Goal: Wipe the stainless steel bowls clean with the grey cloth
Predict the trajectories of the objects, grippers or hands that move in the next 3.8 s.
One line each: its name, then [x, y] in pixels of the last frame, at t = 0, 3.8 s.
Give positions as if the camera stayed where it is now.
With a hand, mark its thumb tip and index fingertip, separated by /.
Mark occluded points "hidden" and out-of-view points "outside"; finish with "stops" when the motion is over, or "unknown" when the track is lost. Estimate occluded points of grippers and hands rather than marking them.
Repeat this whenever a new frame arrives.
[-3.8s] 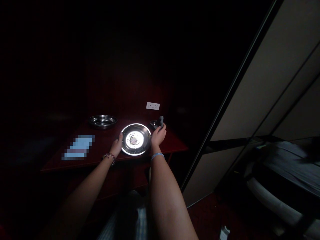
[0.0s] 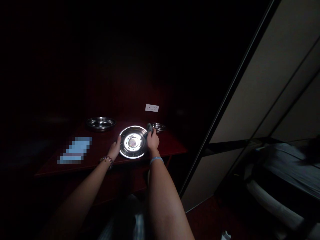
grey cloth: [150, 129] [139, 126]
left hand: [121, 134]/[126, 143] [126, 141]/[127, 141]
right hand: [151, 132]/[151, 129] [143, 134]/[144, 123]

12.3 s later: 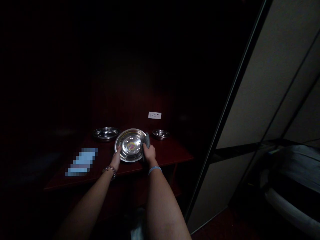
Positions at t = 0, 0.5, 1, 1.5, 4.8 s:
grey cloth: hidden [149, 134] [147, 134] [140, 132] [144, 139]

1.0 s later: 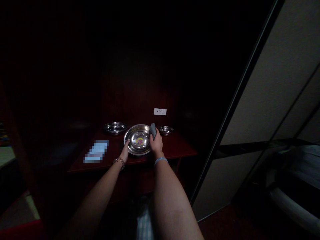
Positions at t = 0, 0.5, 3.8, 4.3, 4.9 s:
grey cloth: [153, 130] [147, 128] [150, 135] [155, 141] [161, 147]
left hand: [131, 136]/[134, 136] [128, 136]/[133, 134] [125, 137]/[130, 135] stops
right hand: [151, 135]/[155, 128] [147, 136]/[144, 128] [146, 141]/[153, 131] unknown

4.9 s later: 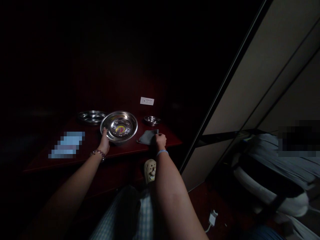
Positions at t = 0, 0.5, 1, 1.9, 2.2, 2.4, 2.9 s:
grey cloth: [147, 137] [140, 137] [141, 137] [141, 137] [142, 139] [143, 139] [145, 139]
right hand: [156, 135]/[157, 134] [145, 131]/[144, 128] [148, 141]/[146, 139] [149, 135]/[147, 133] [148, 135]/[148, 137] [154, 132]/[153, 133] [150, 140]/[156, 137]

